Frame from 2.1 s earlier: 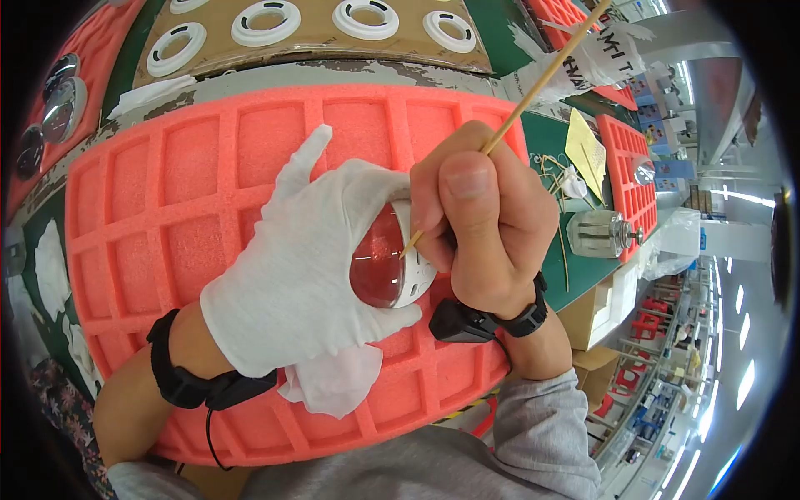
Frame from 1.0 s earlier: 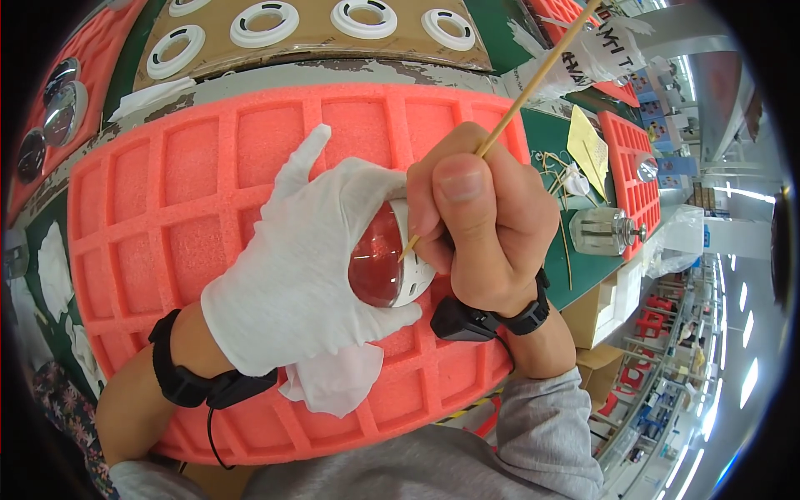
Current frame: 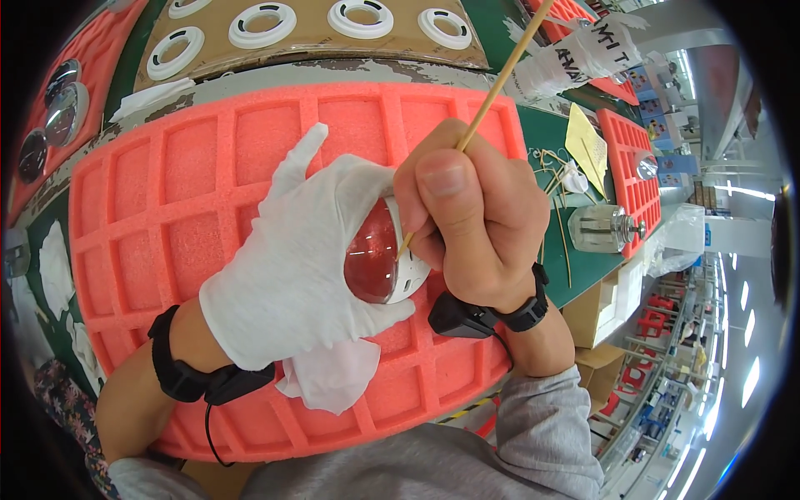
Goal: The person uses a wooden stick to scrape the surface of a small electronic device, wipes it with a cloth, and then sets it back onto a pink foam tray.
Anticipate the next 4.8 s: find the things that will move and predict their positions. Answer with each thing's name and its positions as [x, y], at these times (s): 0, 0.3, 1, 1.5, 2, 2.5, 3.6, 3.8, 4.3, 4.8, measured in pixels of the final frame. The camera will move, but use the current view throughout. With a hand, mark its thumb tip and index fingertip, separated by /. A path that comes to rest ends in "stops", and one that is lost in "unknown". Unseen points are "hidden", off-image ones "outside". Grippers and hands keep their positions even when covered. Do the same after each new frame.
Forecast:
thin wooden stick: [472, 129] [481, 128] [477, 127] [482, 130] [475, 134] [475, 132] [436, 138] [429, 139] [425, 141] [433, 160]
right hand: [439, 161]/[412, 208] [444, 151]/[411, 203] [439, 161]/[404, 211] [437, 171]/[403, 213] [442, 165]/[404, 214] [435, 163]/[397, 213] [419, 146]/[404, 221] [420, 143]/[403, 221] [421, 141]/[402, 222] [429, 168]/[403, 226]

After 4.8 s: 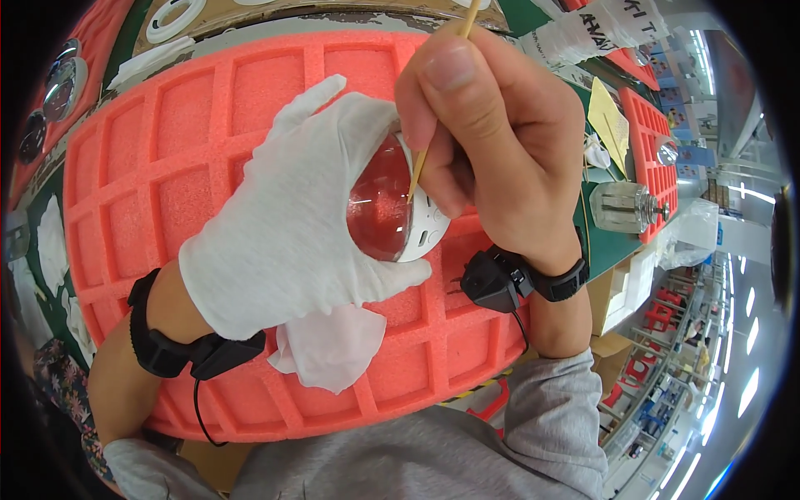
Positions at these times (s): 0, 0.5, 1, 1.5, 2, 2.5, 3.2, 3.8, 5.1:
thin wooden stick: [464, 37] [486, 45] [492, 44] [507, 52] [513, 66] [511, 69] [518, 49] [522, 56] [537, 84]
left hand: [393, 269]/[421, 137] [403, 270]/[426, 142] [399, 269]/[418, 143] [400, 272]/[429, 135] [391, 273]/[424, 140] [392, 277]/[426, 136] [396, 279]/[424, 128] [393, 277]/[424, 120] [386, 281]/[418, 129]
right hand: [460, 37]/[420, 138] [478, 53]/[428, 142] [474, 53]/[421, 129] [485, 67]/[432, 134] [483, 86]/[429, 129] [487, 88]/[432, 135] [483, 72]/[434, 139] [489, 77]/[429, 140] [480, 93]/[424, 157]

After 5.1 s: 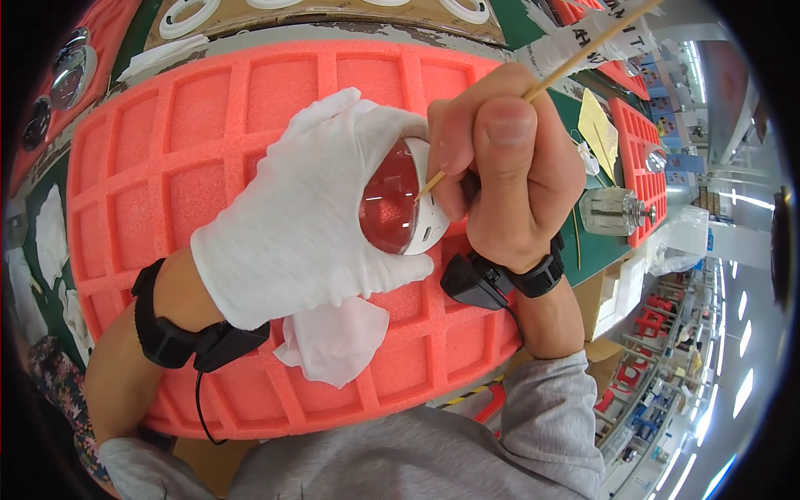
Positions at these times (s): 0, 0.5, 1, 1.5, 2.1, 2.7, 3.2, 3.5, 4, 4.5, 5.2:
round white device with clear dome: [404, 197] [401, 198] [404, 194] [402, 197] [400, 196] [403, 195] [405, 194] [405, 195] [404, 194] [392, 197] [380, 216]
thin wooden stick: [531, 94] [519, 83] [515, 90] [513, 93] [508, 85] [515, 84] [518, 76] [516, 79] [517, 70] [496, 238] [456, 298]
right hand: [493, 99]/[445, 146] [490, 100]/[440, 151] [498, 110]/[444, 153] [493, 114]/[438, 157] [488, 100]/[436, 149] [501, 95]/[441, 146] [505, 86]/[448, 142] [500, 97]/[446, 152] [504, 88]/[447, 147] [423, 221]/[411, 191] [416, 236]/[402, 221]

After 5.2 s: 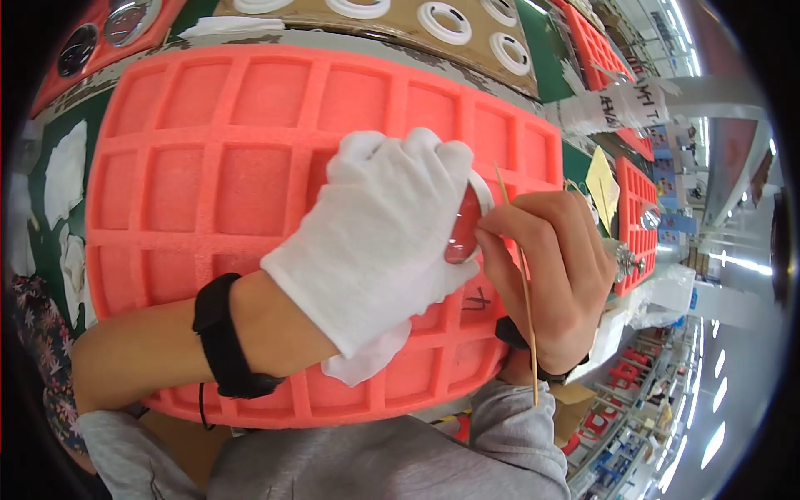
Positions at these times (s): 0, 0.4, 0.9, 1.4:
left hand: [434, 255]/[458, 185] [442, 246]/[467, 171] [425, 240]/[446, 177] [434, 247]/[459, 187]

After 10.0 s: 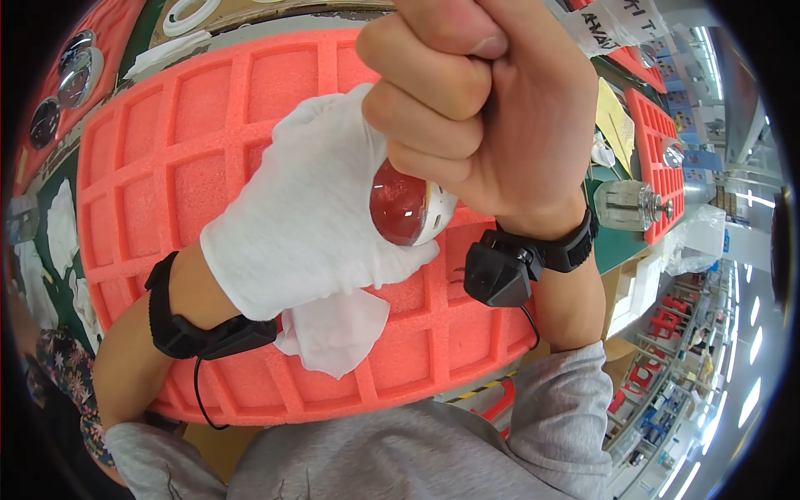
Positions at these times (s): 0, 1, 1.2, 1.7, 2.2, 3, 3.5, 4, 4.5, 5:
round white device with clear dome: [410, 200] [405, 189] [405, 193] [404, 193] [407, 194] [406, 200] [405, 194] [405, 186] [388, 206] [381, 212]
thin wooden stick: [426, 194] [436, 176] [434, 185] [437, 186] [450, 189] [441, 208] [435, 187] [593, 24] [450, 258] [394, 253]
left hand: [422, 240]/[424, 148] [422, 237]/[422, 160] [422, 233]/[423, 160] [416, 233]/[419, 153] [423, 237]/[420, 152] [407, 242]/[416, 148] [406, 228]/[421, 135] [412, 240]/[425, 139] [386, 258]/[407, 162] [382, 257]/[398, 179]
right hand: outside/[461, 33] outside/[527, 94] outside/[516, 110] [550, 19]/[487, 119] [532, 56]/[465, 130] [497, 110]/[415, 144] [437, 117]/[372, 120] [492, 140]/[414, 111] [437, 236]/[406, 215] [420, 228]/[407, 228]

